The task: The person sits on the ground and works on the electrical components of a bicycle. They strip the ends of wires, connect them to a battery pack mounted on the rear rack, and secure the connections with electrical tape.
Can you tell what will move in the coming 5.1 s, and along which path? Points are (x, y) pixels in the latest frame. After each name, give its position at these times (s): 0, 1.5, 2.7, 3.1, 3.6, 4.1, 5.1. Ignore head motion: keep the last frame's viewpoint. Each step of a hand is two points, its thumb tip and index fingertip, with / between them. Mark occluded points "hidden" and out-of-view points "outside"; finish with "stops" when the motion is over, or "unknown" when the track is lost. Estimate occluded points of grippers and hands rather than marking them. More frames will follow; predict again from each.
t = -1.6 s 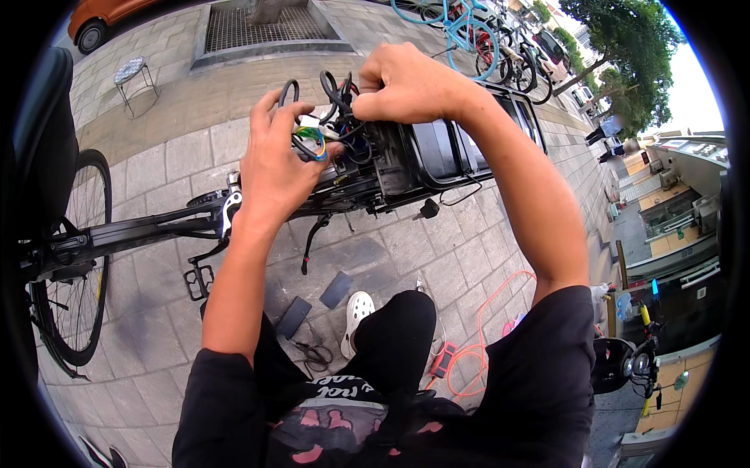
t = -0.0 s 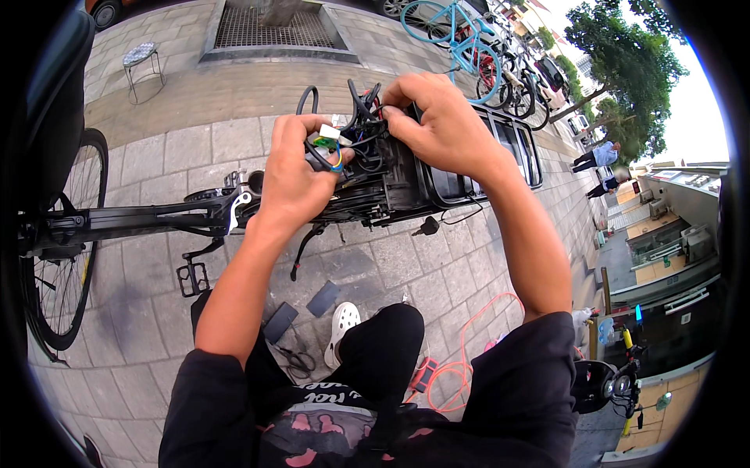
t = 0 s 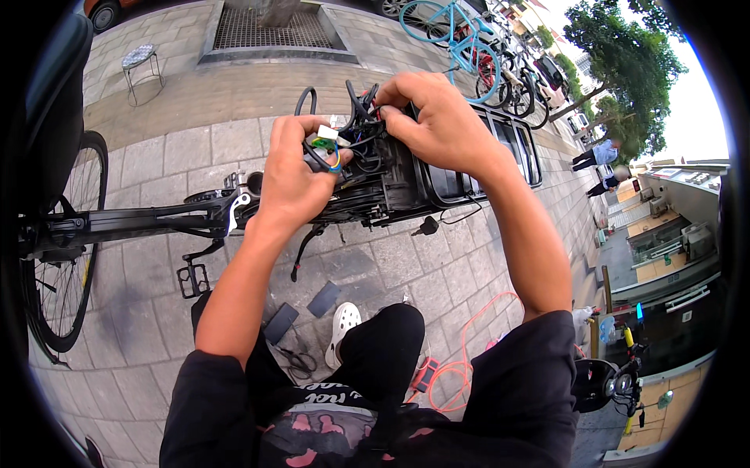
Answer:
bundle of black and colored wires with connectors: (348, 130) (344, 134) (318, 117) (324, 130) (342, 132) (353, 139) (360, 149)
left hand: (347, 155)/(323, 126) (333, 148)/(339, 111) (330, 155)/(317, 122) (341, 156)/(326, 112) (342, 153)/(335, 100) (346, 149)/(342, 118) (337, 163)/(348, 157)
right hand: (391, 114)/(389, 105) (380, 124)/(363, 119) (333, 171)/(336, 148) (343, 154)/(351, 131) (366, 147)/(362, 127) (375, 162)/(383, 151) (367, 197)/(367, 186)

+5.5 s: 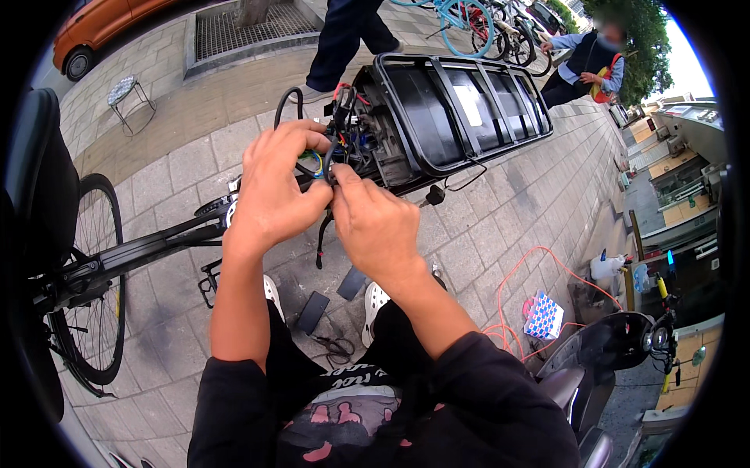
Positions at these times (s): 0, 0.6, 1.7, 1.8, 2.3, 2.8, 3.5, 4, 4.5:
bundle of black and colored wires with connectors: (332, 140) (324, 141) (301, 122) (299, 120) (299, 119) (308, 107) (315, 103) (323, 102) (313, 103)
left hand: (314, 183)/(320, 149) (350, 122)/(313, 84) (311, 81)/(303, 90) (310, 80)/(304, 87) (299, 75)/(299, 84) (338, 127)/(292, 68) (307, 111)/(307, 91) (313, 129)/(308, 118) (300, 114)/(286, 100)
right hand: (341, 191)/(341, 169) (331, 202)/(324, 174) (327, 195)/(343, 167) (325, 183)/(349, 153) (287, 203)/(309, 151) (290, 196)/(297, 158) (324, 147)/(324, 147) (325, 143)/(330, 131) (311, 146)/(324, 148)

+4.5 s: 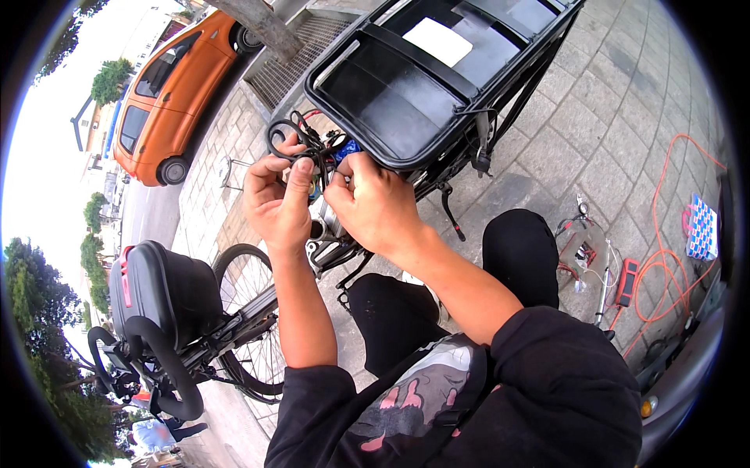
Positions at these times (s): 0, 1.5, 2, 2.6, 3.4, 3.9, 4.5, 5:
bundle of black and colored wires with connectors: (309, 146) (351, 116) (327, 108) (322, 165) (338, 149) (329, 150) stops
left hand: (305, 163)/(285, 163) (317, 125)/(335, 111) (294, 128)/(307, 94) (338, 215)/(295, 183) (322, 171)/(302, 159) (327, 186)/(322, 165) (312, 155)/(316, 167) (307, 162)/(316, 170)
right hand: (335, 178)/(348, 172) (381, 131)/(376, 144) (358, 123)/(355, 138) (354, 190)/(360, 178) (374, 195)/(381, 191) (363, 175)/(362, 161) (358, 183)/(364, 176) (362, 185)/(373, 175)

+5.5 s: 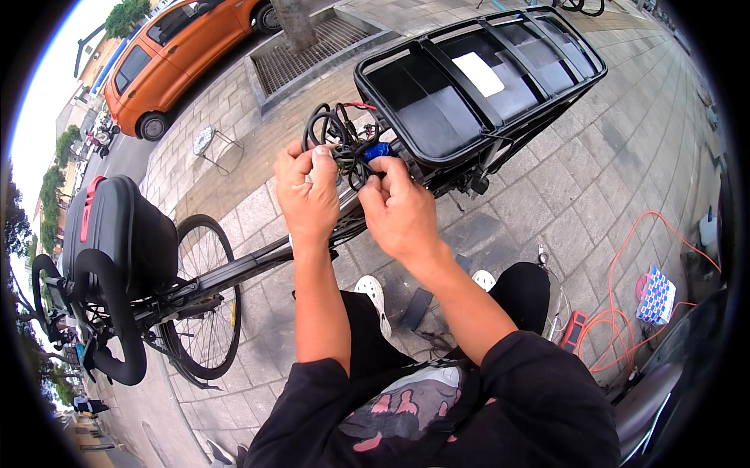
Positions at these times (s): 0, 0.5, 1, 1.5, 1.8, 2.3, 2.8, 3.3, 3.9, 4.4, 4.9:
bundle of black and colored wires with connectors: (342, 143) (339, 147) (344, 144) (347, 141) (351, 135) (363, 129) (360, 123) (359, 118) (358, 119) (352, 118) (356, 129)
left hand: (322, 150)/(328, 148) (352, 168)/(341, 163) (358, 173)/(348, 165) (353, 167)/(344, 159) (340, 160)/(334, 153) (374, 155)/(355, 134) (366, 140)/(355, 125) (356, 137)/(351, 119) (353, 136)/(350, 115) (355, 134)/(354, 116) (358, 134)/(361, 118)
right hand: (370, 183)/(376, 166) (374, 184)/(373, 162) (369, 164)/(379, 150) (371, 130)/(376, 122) (393, 122)/(394, 112) (398, 127)/(398, 118) (377, 121)/(378, 104) (380, 119)/(373, 109) (378, 115)/(371, 101) (363, 101)/(351, 91) (359, 122)/(354, 114)

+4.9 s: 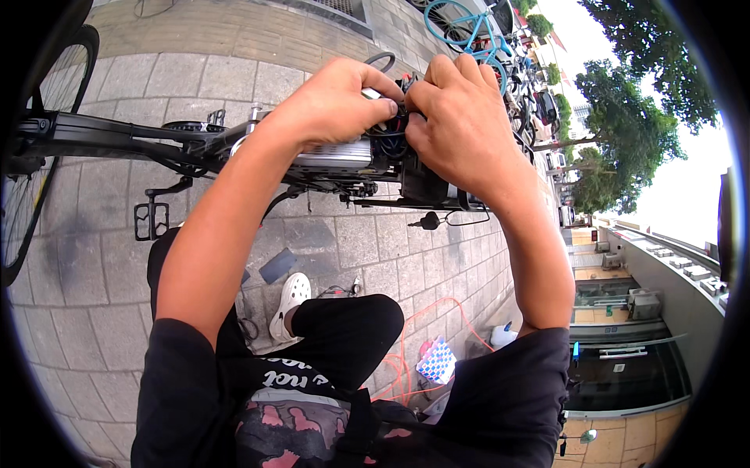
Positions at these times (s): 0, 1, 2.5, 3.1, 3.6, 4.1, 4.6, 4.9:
bundle of black and colored wires with connectors: (397, 108) (400, 133) (389, 141) (390, 144) (398, 143) stops
left hand: (391, 112)/(395, 99) (388, 112)/(399, 109) (369, 122)/(379, 119) (368, 129)/(379, 127) (391, 160)/(390, 145) (397, 149)/(380, 141) (386, 145)/(379, 135) (382, 166)/(389, 147)
right hand: (422, 113)/(419, 101) (407, 180)/(405, 170) (387, 180)/(398, 175) (384, 188)/(392, 183) (387, 187)/(390, 178) (387, 184)/(395, 172) (392, 181)/(401, 177) (391, 182)/(401, 175)

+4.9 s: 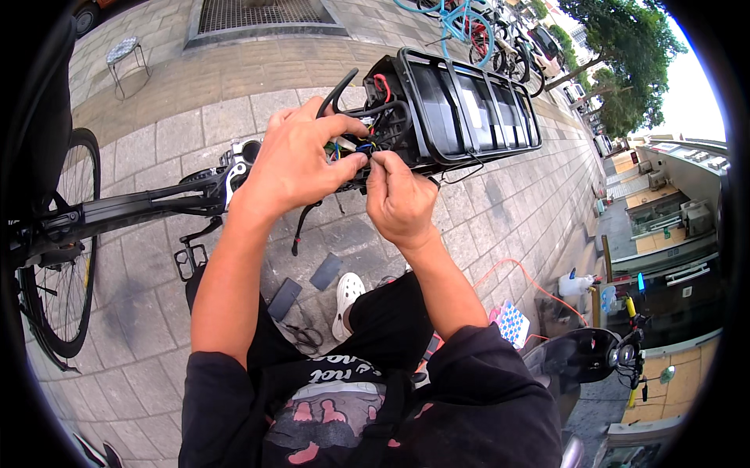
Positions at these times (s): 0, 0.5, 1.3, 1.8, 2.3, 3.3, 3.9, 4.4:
bundle of black and colored wires with connectors: (368, 126) (365, 127) (360, 133) (361, 132) (357, 129) (347, 121) (335, 129) (341, 119)
left hand: (356, 151)/(357, 133) (353, 145)/(349, 133) (346, 167)/(346, 154) (347, 169)/(346, 156) (342, 169)/(339, 156) (332, 124)/(326, 137) (301, 137)/(321, 116) (327, 109)/(324, 112)
right hand: (375, 163)/(379, 154) (378, 166)/(380, 151) (375, 166)/(375, 160) (373, 167)/(378, 159) (376, 167)/(386, 156) (346, 175)/(347, 144) (356, 142)/(364, 137) (344, 131)/(349, 138)

